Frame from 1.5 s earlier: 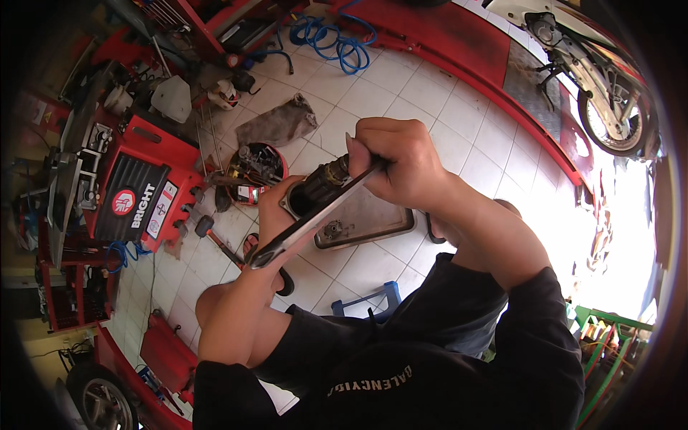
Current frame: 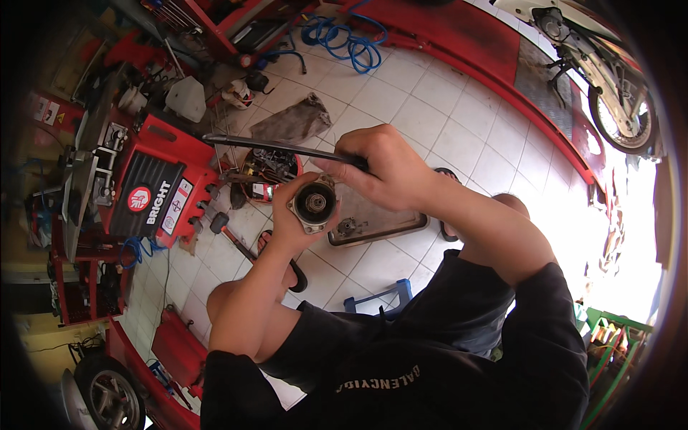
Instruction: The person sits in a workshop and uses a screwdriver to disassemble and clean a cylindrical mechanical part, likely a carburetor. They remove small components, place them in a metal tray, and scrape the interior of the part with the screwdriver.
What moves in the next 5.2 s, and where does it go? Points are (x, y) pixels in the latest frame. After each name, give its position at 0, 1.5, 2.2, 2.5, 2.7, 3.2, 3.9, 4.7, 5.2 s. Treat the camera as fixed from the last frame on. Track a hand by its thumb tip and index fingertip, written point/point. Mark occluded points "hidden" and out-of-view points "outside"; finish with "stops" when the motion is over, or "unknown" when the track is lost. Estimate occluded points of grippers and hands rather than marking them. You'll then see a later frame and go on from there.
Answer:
long screwdriver with dark red handle: (317, 154) (308, 195) (304, 199) (308, 176) (306, 187) (304, 194) (296, 200) (326, 165) (313, 169)
cylindrical metal motor body: (314, 203) (292, 193) (308, 210) (309, 202) (309, 205) (307, 209) (308, 209) (325, 205) (324, 205)
left hand: (338, 209)/(323, 180) (312, 185)/(295, 171) (332, 209)/(314, 182) (333, 207)/(312, 176) (334, 210)/(314, 179) (334, 210)/(314, 182) (336, 209)/(315, 181) (349, 227)/(339, 185) (349, 226)/(341, 186)
right hand: (327, 174)/(345, 169) (340, 231)/(343, 235) (321, 229)/(322, 205) (323, 212)/(328, 199) (322, 217)/(331, 203) (320, 218)/(332, 206) (329, 224)/(331, 213) (339, 207)/(349, 197) (335, 212)/(344, 199)

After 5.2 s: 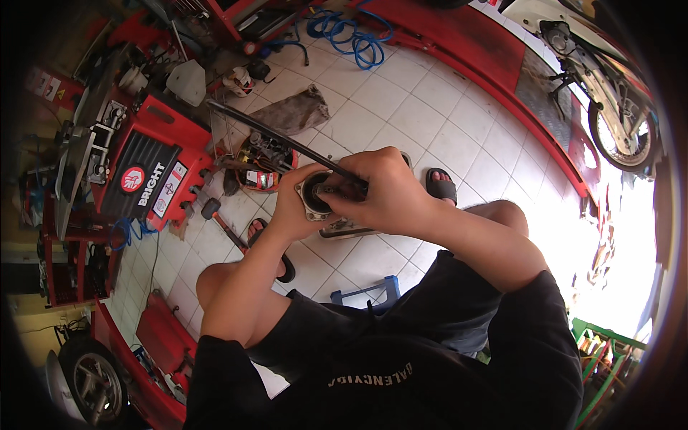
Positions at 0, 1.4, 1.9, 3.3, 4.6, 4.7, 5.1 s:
long screwdriver with dark red handle: (312, 155) (343, 192) (357, 212) (379, 111) (348, 190) (355, 183) (351, 184)
cylindrical metal motor body: (318, 193) (262, 215) (220, 193) (290, 175) (303, 185) (302, 186) (304, 191)
metal motor end cap: (332, 223) (332, 223) (332, 223) (300, 143) (273, 186) (274, 190) (278, 196)
left hand: (342, 216)/(337, 175) (292, 224)/(270, 184) (210, 168)/(207, 163) (307, 186)/(297, 173) (315, 194)/(307, 181) (317, 195)/(307, 181) (330, 194)/(310, 181)
right hand: (330, 198)/(340, 186) (332, 202)/(340, 208) (362, 229)/(371, 225) (344, 126)/(339, 137) (329, 176)/(316, 159) (329, 179)/(315, 161) (325, 191)/(322, 171)

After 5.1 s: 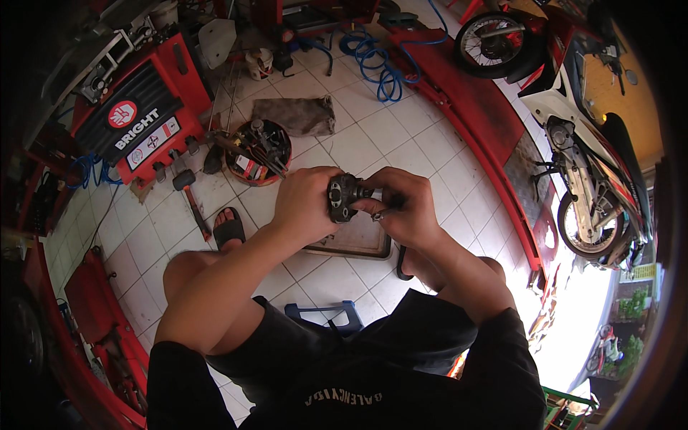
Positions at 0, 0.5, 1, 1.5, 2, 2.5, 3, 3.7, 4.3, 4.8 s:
long screwdriver with dark red handle: (387, 207) (388, 218) (378, 221) (375, 216) (379, 192) (360, 184) (358, 175) (388, 210) (389, 205) (378, 213)
cylindrical metal motor body: (332, 198) (332, 201) (330, 202) (331, 199) (335, 192) (338, 182) (341, 190) (333, 186) stops
metal motor end cap: (345, 197) (343, 200) (341, 202) (343, 199) (345, 191) (351, 177) (356, 192) stops
left hand: (358, 209)/(342, 191) (362, 212)/(348, 190) (353, 212)/(345, 189) (352, 220)/(344, 203) (349, 203)/(341, 191) (354, 191)/(344, 181) (364, 202)/(358, 186) (360, 210)/(353, 186) (357, 211)/(355, 192) (359, 212)/(353, 192)
right hand: (358, 206)/(363, 186) (357, 211)/(363, 189) (355, 213)/(362, 191) (360, 209)/(360, 186) (363, 201)/(363, 181) (352, 176)/(377, 184) (365, 183)/(379, 190) (362, 194)/(370, 174) (356, 200)/(367, 178) (358, 196)/(375, 184)

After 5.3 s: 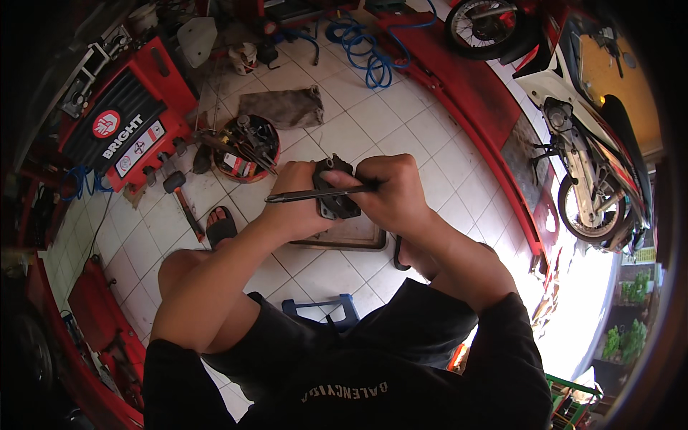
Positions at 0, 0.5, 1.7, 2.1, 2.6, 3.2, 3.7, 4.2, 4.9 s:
long screwdriver with dark red handle: (338, 191) (358, 207) (336, 190) (341, 195) (348, 200) (373, 195) (367, 195) (360, 215) (446, 236)
cylindrical metal motor body: (321, 188) (322, 185) (326, 195) (326, 194) (322, 190) (320, 190) (318, 185) (329, 192) (354, 208)
metal motor end cap: (337, 185) (339, 181) (341, 193) (341, 193) (341, 186) (333, 190) (336, 181) (334, 161) (358, 158)
left hand: (345, 210)/(333, 192) (353, 212)/(348, 187) (346, 208)/(346, 190) (343, 214)/(344, 191) (351, 219)/(350, 187) (345, 216)/(343, 189) (351, 216)/(353, 184) (326, 198)/(342, 159) (339, 168)/(341, 132)
right hand: (330, 184)/(368, 191) (343, 194)/(360, 168) (345, 190)/(367, 186) (339, 185)/(368, 186) (350, 191)/(356, 168) (348, 192)/(356, 175) (351, 192)/(354, 154) (345, 187)/(348, 149) (379, 170)/(389, 146)

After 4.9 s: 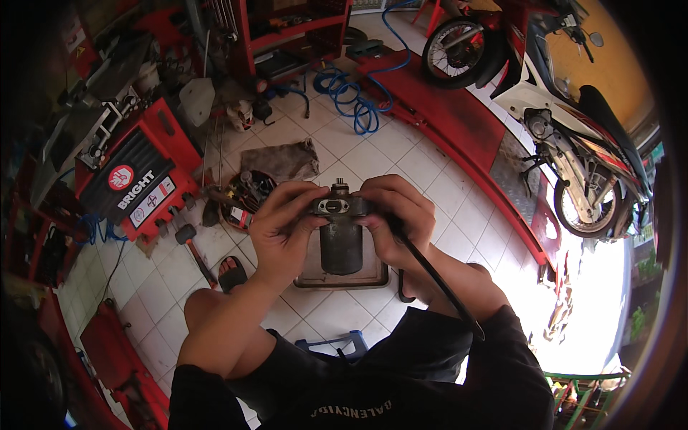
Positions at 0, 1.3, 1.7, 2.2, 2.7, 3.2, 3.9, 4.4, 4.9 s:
long screwdriver with dark red handle: (419, 258) (384, 167) (389, 225) (347, 263) (388, 251) (333, 175) (338, 243) (329, 263) (348, 208)
cylindrical metal motor body: (341, 245) (291, 229) (274, 230) (313, 243) (315, 249) (307, 244) (255, 238) (212, 218) (257, 211)
metal motor end cap: (340, 205) (320, 210) (312, 207) (328, 206) (325, 206) (317, 218) (267, 207) (236, 196) (258, 182)
left hand: (326, 215)/(323, 187) (292, 201)/(312, 195) (285, 199)/(308, 187) (307, 204)/(316, 194) (279, 175)/(343, 174) (284, 197)/(330, 201) (239, 187)/(284, 186) (208, 181)/(242, 172) (223, 170)/(265, 168)
right hand: (358, 212)/(362, 193) (351, 181)/(344, 201) (343, 216)/(344, 200) (338, 223)/(353, 205) (343, 214)/(350, 201) (334, 204)/(345, 214) (340, 255)/(345, 254) (332, 273)/(336, 272) (340, 219)/(343, 222)

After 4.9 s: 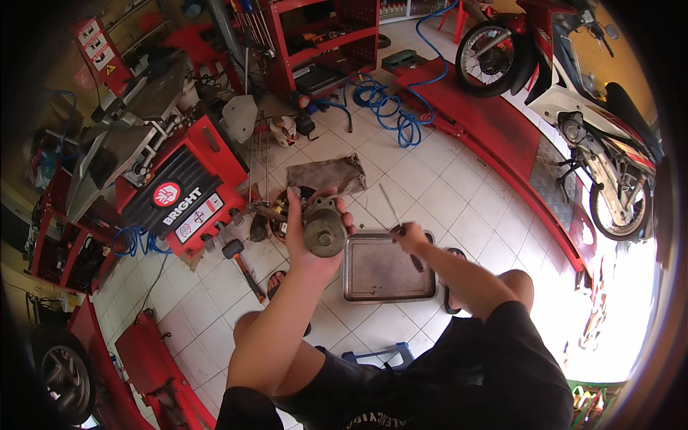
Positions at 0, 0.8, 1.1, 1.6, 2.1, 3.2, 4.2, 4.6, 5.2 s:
long screwdriver with dark red handle: (398, 223) (451, 211) (447, 223) (434, 272) (440, 281) (435, 277) (445, 272) (443, 277) (438, 274)
cylindrical metal motor body: (324, 232) (381, 270) (384, 268) (376, 266) (392, 273) (400, 267) stops
metal motor end cap: (324, 204) (378, 237) (381, 238) (383, 244) (398, 252) (388, 281) stops
left hand: (287, 193)/(330, 190) (354, 205)/(390, 224) (360, 203)/(392, 226) (370, 210)/(400, 246) (389, 221)/(414, 258) (394, 223)/(421, 258) (391, 227)/(418, 263) stops
right hand: (391, 234)/(393, 236) (402, 252)/(398, 245) (405, 251)/(400, 241) (411, 263)/(406, 250) (425, 268)/(415, 258) (432, 269)/(416, 257) (427, 273)/(416, 262) stops

